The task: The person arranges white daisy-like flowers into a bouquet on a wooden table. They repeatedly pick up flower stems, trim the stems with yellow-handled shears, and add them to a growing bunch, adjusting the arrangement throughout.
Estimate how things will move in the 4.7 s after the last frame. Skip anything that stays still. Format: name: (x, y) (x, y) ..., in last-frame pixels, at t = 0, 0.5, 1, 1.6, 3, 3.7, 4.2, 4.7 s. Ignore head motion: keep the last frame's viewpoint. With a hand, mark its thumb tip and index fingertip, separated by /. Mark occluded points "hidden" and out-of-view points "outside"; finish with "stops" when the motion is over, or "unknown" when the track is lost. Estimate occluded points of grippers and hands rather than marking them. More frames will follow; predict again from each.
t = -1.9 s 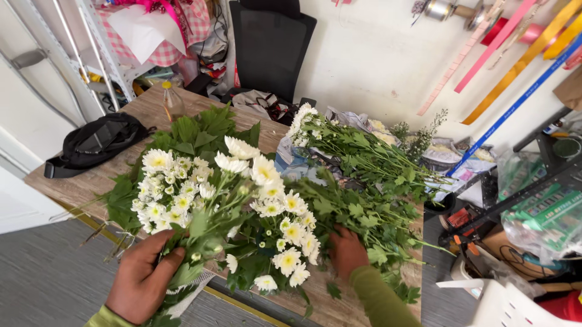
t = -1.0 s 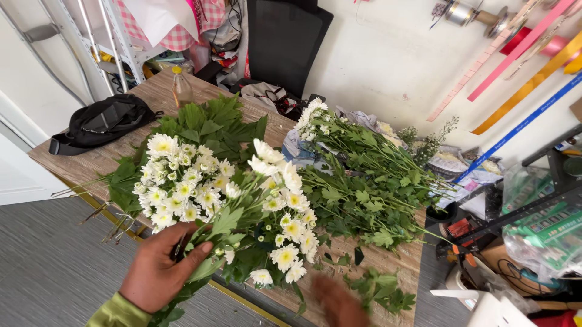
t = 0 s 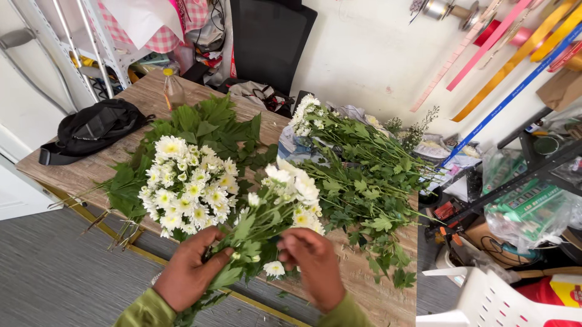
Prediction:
white chrysanthemum spray: (264, 213) (262, 208) (237, 175) (278, 215) (214, 176) (248, 182) (280, 196) (279, 207)
yellow-handled cutting tool: hidden hidden (183, 238) (252, 259) (182, 251) (224, 250) (262, 232) (264, 250)
left hand: (232, 253)/(231, 243) (233, 241)/(232, 235) (213, 231)/(192, 208) (252, 274)/(243, 258) (209, 247)/(202, 227) (240, 248)/(239, 233) (264, 259)/(256, 228) (266, 257)/(258, 248)
right hand: (291, 243)/(286, 245) (242, 254)/(240, 247) (282, 249)/(275, 254) (288, 244)/(283, 250) (318, 254)/(320, 248) (280, 244)/(279, 243) (326, 244)/(321, 249) (306, 254)/(299, 254)

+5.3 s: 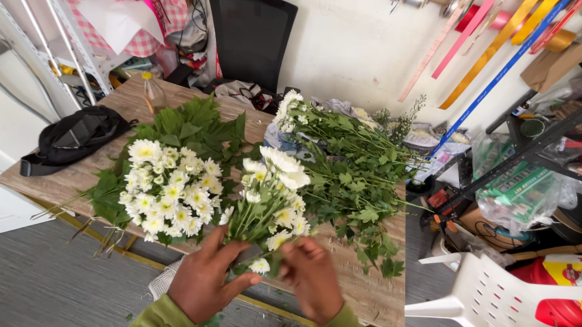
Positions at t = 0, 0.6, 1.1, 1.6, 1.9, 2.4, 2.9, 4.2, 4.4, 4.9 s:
white chrysanthemum spray: (261, 202) (259, 196) (238, 187) (236, 180) (228, 190) (191, 220) (181, 230) (245, 205) (285, 216) (229, 209)
yellow-handled cutting tool: (244, 256) (222, 243) (200, 236) (204, 229) (189, 240) (131, 276) (125, 284) (222, 243) (261, 261) (204, 266)
smaller white flower arrangement: (282, 225) (282, 225) (282, 225) (282, 225) (282, 225) (262, 226) (280, 229) (302, 230) stops
small white flower stem: hidden hidden hidden hidden hidden hidden hidden (351, 264) (331, 255) (372, 215)
left hand: (254, 278)/(246, 248) (234, 248)/(221, 233) (217, 235)/(202, 220) (220, 230)/(202, 218) (203, 242)/(187, 228) (150, 282)/(137, 258) (135, 291)/(129, 266) (237, 252)/(229, 241) (264, 278)/(253, 269) (221, 274)/(207, 259)
right hand: (285, 247)/(286, 252) (335, 202)/(333, 199) (284, 208)/(285, 201) (296, 202)/(295, 197) (298, 275)/(297, 271) (249, 269)/(246, 266) (323, 237)/(318, 233) (311, 274)/(309, 268) (301, 265)/(296, 262) (346, 220)/(357, 204)

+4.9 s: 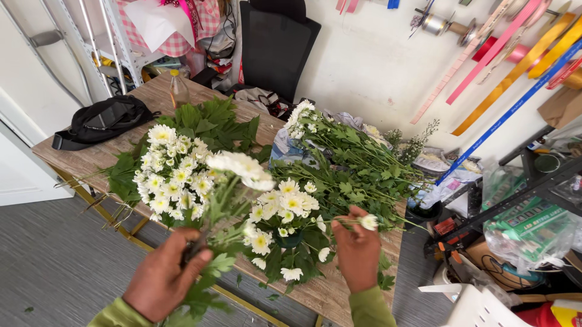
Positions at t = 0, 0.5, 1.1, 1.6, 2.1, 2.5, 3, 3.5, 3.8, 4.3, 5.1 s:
white chrysanthemum spray: (226, 198) (230, 201) (268, 207) (268, 213) (289, 220) (257, 183) (324, 205) (324, 198) (291, 182) (253, 192) (280, 203)
yellow-handled cutting tool: (195, 247) (186, 246) (202, 238) (167, 297) (235, 262) (219, 233) (282, 266) (299, 266) (250, 237) (217, 229) (238, 240)
small white flower stem: (362, 222) (313, 224) hidden hidden hidden hidden hidden hidden hidden hidden hidden
small white flower stem: hidden hidden hidden hidden hidden (301, 318) (368, 245) (343, 261) (362, 225) (315, 221) (311, 221)
left hand: (210, 257)/(198, 242) (198, 249)/(204, 225) (232, 261)/(232, 216) (214, 256)/(222, 241) (242, 276)/(242, 253) (232, 241)/(227, 224) (296, 281)/(284, 268) (297, 278)/(292, 269) (262, 246)/(256, 211) (228, 240)/(223, 224) (252, 242)/(245, 248)
right hand: (336, 224)/(349, 210) (305, 233)/(312, 242) (269, 240)/(266, 240) (264, 241)/(264, 232) (259, 256)/(260, 253) (258, 296)/(262, 292) (340, 243)/(336, 244) (319, 266)/(315, 262) (343, 228)/(354, 212) (312, 232)/(318, 239) (310, 234)/(311, 214)

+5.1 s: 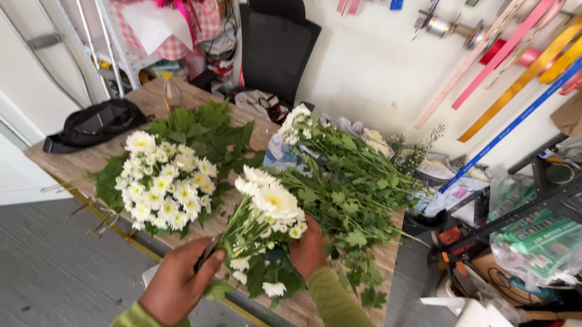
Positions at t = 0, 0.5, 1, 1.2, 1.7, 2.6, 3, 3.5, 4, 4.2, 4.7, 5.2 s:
white chrysanthemum spray: (255, 213) (277, 223) (247, 202) (248, 205) (274, 229) (231, 219) (259, 231) (222, 200) (276, 235) (277, 223) (263, 216) (207, 208)
yellow-handled cutting tool: (207, 253) (232, 256) hidden hidden hidden hidden hidden hidden (241, 277) (258, 264) (240, 261) hidden
single white chrysanthemum: hidden hidden (309, 266) (331, 266) (364, 244) (286, 261) stops
single white chrysanthemum: hidden hidden hidden hidden hidden hidden hidden (328, 285) (357, 254) (334, 265) (361, 271) (308, 243)
left hand: (221, 255)/(216, 261) (252, 260)/(251, 230) (232, 239)/(222, 235) (237, 254)/(235, 247) (249, 285)/(242, 283) (207, 272)/(200, 250) (232, 277)/(231, 246) (217, 251)/(216, 248) (263, 287)/(252, 278) (272, 275)/(265, 268) (253, 276)/(248, 243) (206, 264)/(194, 228)
right hand: (296, 243)/(298, 223) (281, 252)/(279, 257) (288, 266)/(288, 257) (304, 270)/(301, 268) (345, 246)/(340, 249) (278, 267)/(285, 252) (274, 272)/(273, 261) (294, 281)/(294, 274) (329, 252)/(324, 255) (301, 267)/(300, 266) (330, 267)/(327, 263) (299, 247)/(298, 242)

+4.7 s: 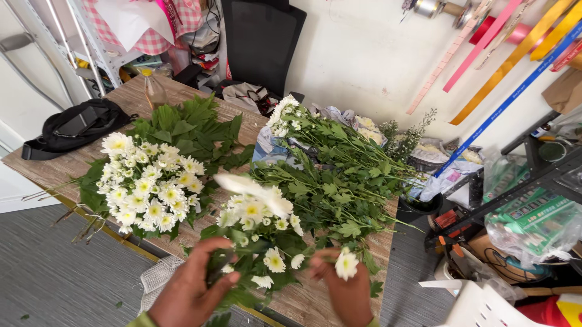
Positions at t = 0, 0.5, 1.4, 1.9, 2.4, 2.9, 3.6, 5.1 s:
white chrysanthemum spray: (244, 213) (185, 208) (227, 244) (216, 227) (210, 230) (164, 226) (177, 231) (181, 238)
yellow-handled cutting tool: (221, 261) hidden hidden hidden (207, 268) (159, 275) (163, 267) hidden
single white chrysanthemum: (346, 264) (295, 237) (288, 231) stops
single white chrysanthemum: hidden hidden hidden (261, 267) (272, 260) (292, 233) (257, 229) (257, 229)
left hand: (235, 275)/(229, 241) (185, 265)/(172, 229) (209, 285)/(222, 268) (197, 269)/(195, 232) (204, 277)/(209, 279) (186, 280)/(177, 266) (174, 278)/(183, 269) (167, 286)/(179, 271)
right hand: (316, 261)/(314, 257) (286, 242)/(285, 236) (237, 271)/(231, 267) (227, 278)/(229, 272) (241, 270)/(244, 265) (280, 234)/(292, 206) (276, 236)/(274, 226) (281, 276)/(289, 273)

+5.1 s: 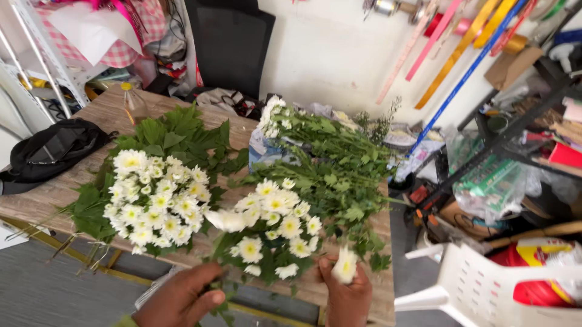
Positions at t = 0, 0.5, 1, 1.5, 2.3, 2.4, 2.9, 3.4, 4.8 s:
white chrysanthemum spray: (223, 241) (184, 224) (224, 255) (270, 281) (234, 284) (228, 286) (209, 292) (231, 280) (224, 260)
yellow-handled cutting tool: hidden (184, 268) (203, 300) (239, 273) (216, 274) (213, 275) (218, 268) hidden (232, 243)
single white chrysanthemum: (345, 266) (281, 255) (275, 251) stops
single white chrysanthemum: hidden hidden hidden (310, 286) (271, 281) (266, 283) (311, 290) (311, 298) hidden
left hand: (223, 288)/(225, 274) (190, 282)/(198, 254) (198, 315)/(199, 299) (244, 287)/(254, 259) (210, 276)/(217, 280) (206, 278)/(217, 279) (221, 287)/(225, 273) (248, 266)/(247, 264) (245, 263)/(243, 233)
right hand: (323, 259)/(327, 256) (280, 263)/(284, 253) (262, 279)/(268, 266) (285, 286)/(283, 278) (249, 282)/(253, 276) (251, 281)/(255, 278) (290, 285)/(297, 281) (287, 288)/(291, 285) (260, 298)/(260, 286)

